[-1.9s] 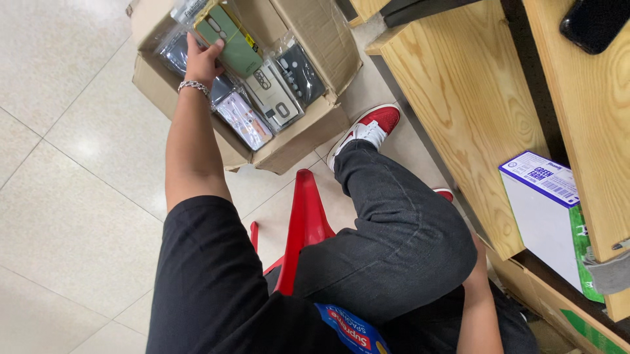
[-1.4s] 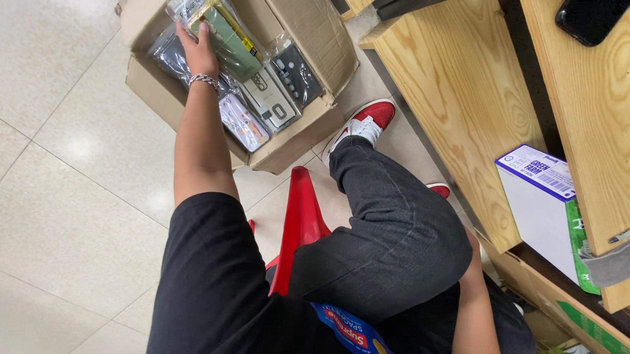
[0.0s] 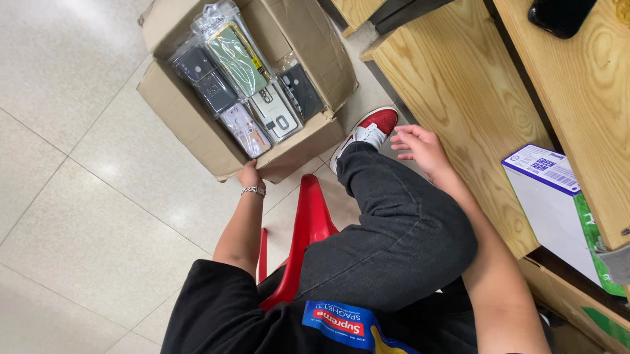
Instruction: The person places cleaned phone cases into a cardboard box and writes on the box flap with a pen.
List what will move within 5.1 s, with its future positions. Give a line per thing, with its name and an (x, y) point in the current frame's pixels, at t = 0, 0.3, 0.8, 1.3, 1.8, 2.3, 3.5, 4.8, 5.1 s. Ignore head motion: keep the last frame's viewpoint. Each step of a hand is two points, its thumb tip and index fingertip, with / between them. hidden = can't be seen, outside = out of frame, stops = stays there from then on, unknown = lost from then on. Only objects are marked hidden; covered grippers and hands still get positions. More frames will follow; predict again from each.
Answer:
open cardboard box: (250, 85) (271, 81) (278, 114) (358, 132) (486, 140) (629, 160) (613, 160) (544, 131) (564, 128)
bundle of packaged phone cases with green case on top: (235, 57) (235, 57) (235, 57) (235, 57) (235, 57) (235, 57) (235, 57) (235, 57) outside
left hand: (257, 155)/(248, 161) (258, 155)/(246, 159) (245, 176)/(235, 180) (252, 205)/(258, 194) (306, 196)/(305, 186) (466, 173)/(469, 168) (465, 189)/(458, 159) (454, 187)/(454, 160) (464, 191)/(477, 172)
right hand: (401, 137)/(396, 133) (427, 155)/(421, 151) (485, 169)/(479, 163) (418, 148)/(440, 129) (616, 196)/(618, 181) outside outside (594, 213)/(599, 237) outside

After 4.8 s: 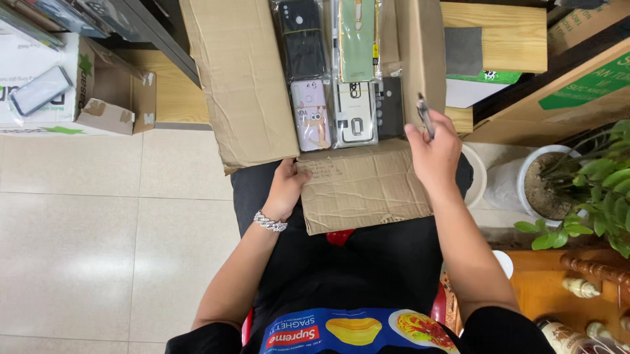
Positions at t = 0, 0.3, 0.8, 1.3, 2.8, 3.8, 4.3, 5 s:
open cardboard box: (330, 98) (332, 91) (332, 93) (331, 122) (342, 136) (337, 138) stops
bundle of packaged phone cases with green case on top: (357, 35) (363, 29) (353, 37) (344, 68) hidden hidden hidden hidden
clear ballpoint pen with black grip: (425, 116) (399, 19) (404, 71) (410, 127) (334, 175) (325, 180) (328, 176) (324, 181)
left hand: (312, 176)/(304, 155) (316, 175)/(317, 155) (315, 175)/(317, 159) (318, 194)/(318, 176) (326, 198)/(325, 181) (306, 182)/(318, 181) (306, 180)/(315, 181) (306, 177)/(312, 183)
right hand: (407, 132)/(425, 147) (373, 20)/(392, 37) (358, 24)/(380, 38) (384, 129)/(379, 132) (318, 177)/(317, 172) (310, 176)/(318, 186) (312, 175)/(317, 179) (309, 177)/(317, 186)

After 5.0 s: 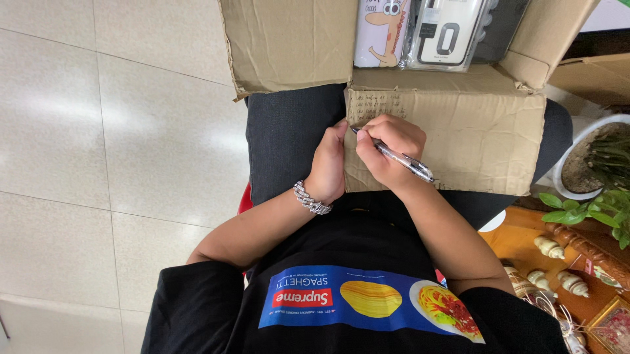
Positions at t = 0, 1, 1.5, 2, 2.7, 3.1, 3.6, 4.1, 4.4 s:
clear ballpoint pen with black grip: (393, 154) (401, 153) (403, 153) (407, 153) (413, 155) (410, 153) (411, 152) (412, 152) (418, 151)
left hand: (350, 120)/(359, 133) (353, 119)/(365, 131) (351, 119)/(367, 127) (350, 121)/(367, 125) (349, 123)/(369, 126) stops
right hand: (362, 130)/(369, 146) (370, 127)/(376, 142) (372, 127)/(379, 146) (376, 127)/(382, 147) (383, 130)/(387, 147) (379, 128)/(384, 145) (381, 127)/(386, 146) (383, 127)/(389, 148) (389, 126)/(394, 148)

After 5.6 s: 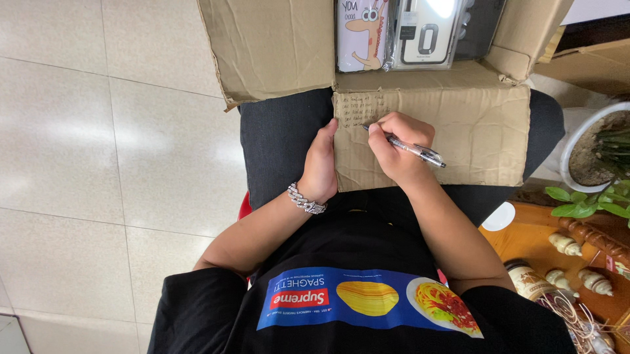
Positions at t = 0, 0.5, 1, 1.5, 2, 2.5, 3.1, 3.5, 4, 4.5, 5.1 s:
clear ballpoint pen with black grip: (405, 146) (406, 144) (412, 144) (409, 146) (413, 147) (413, 146) (415, 147) (419, 144) (419, 146) (416, 145) (413, 146)
right hand: (373, 124)/(382, 145) (377, 124)/(384, 146) (377, 126)/(381, 136) (377, 126)/(384, 143) (383, 125)/(389, 143) (382, 124)/(389, 143) (387, 126)/(392, 146) (389, 125)/(395, 145) (388, 127)/(393, 145) (388, 127)/(391, 145) (382, 127)/(388, 145)

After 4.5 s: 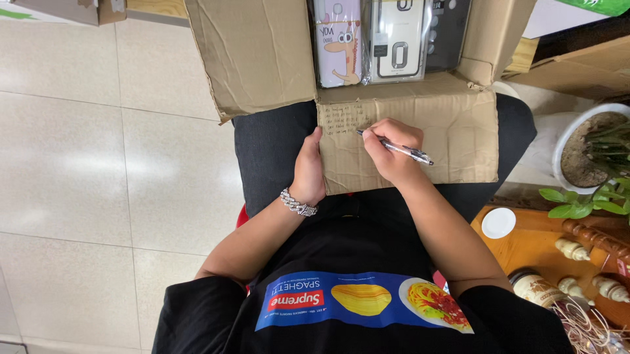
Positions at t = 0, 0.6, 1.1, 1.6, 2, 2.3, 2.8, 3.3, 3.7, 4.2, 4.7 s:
open cardboard box: (374, 73) (375, 71) (372, 43) (375, 38) (370, 22) (362, 21) (357, 22) stops
clear ballpoint pen with black grip: (395, 147) (392, 148) (471, 34) (442, 83) outside outside outside outside outside outside outside
left hand: (320, 128)/(340, 133) (323, 128)/(342, 132) (324, 130)/(345, 125) (341, 141)/(353, 121) (338, 143)/(352, 125) (339, 142)/(352, 127) (340, 143)/(351, 133) (338, 148)/(351, 131) stops
right hand: (368, 132)/(372, 148) (362, 132)/(370, 149) (427, 22)/(431, 10) (417, 72)/(430, 53) outside outside outside outside outside outside outside

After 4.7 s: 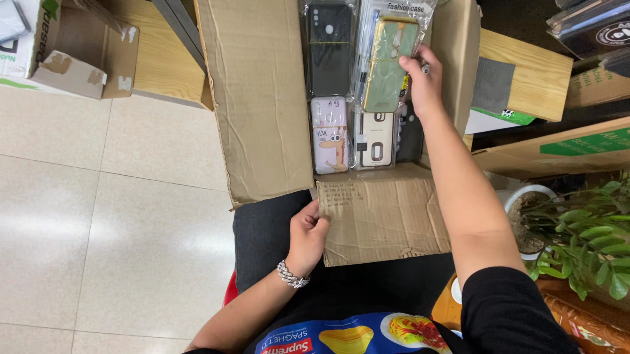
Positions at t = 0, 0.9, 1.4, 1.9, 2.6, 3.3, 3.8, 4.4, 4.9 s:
open cardboard box: (346, 126) (352, 123) (350, 118) (343, 148) (359, 164) stops
bundle of packaged phone cases with green case on top: (390, 61) (394, 47) (388, 58) (386, 96) hidden hidden hidden hidden hidden
clear ballpoint pen with black grip: (425, 68) (417, 57) outside (434, 101) (392, 212) (385, 218) (387, 217) stops
left hand: (328, 222)/(341, 210) (329, 223)/(344, 206) (328, 222)/(343, 207) (324, 222)/(335, 204) stops
right hand: (403, 63)/(402, 57) (384, 73)/(434, 17) (395, 5)/outside (426, 90)/(421, 106) (364, 206)/(368, 209) (360, 204)/(365, 214) (364, 203)/(368, 214) (364, 202)/(371, 216) (368, 201)/(373, 215)

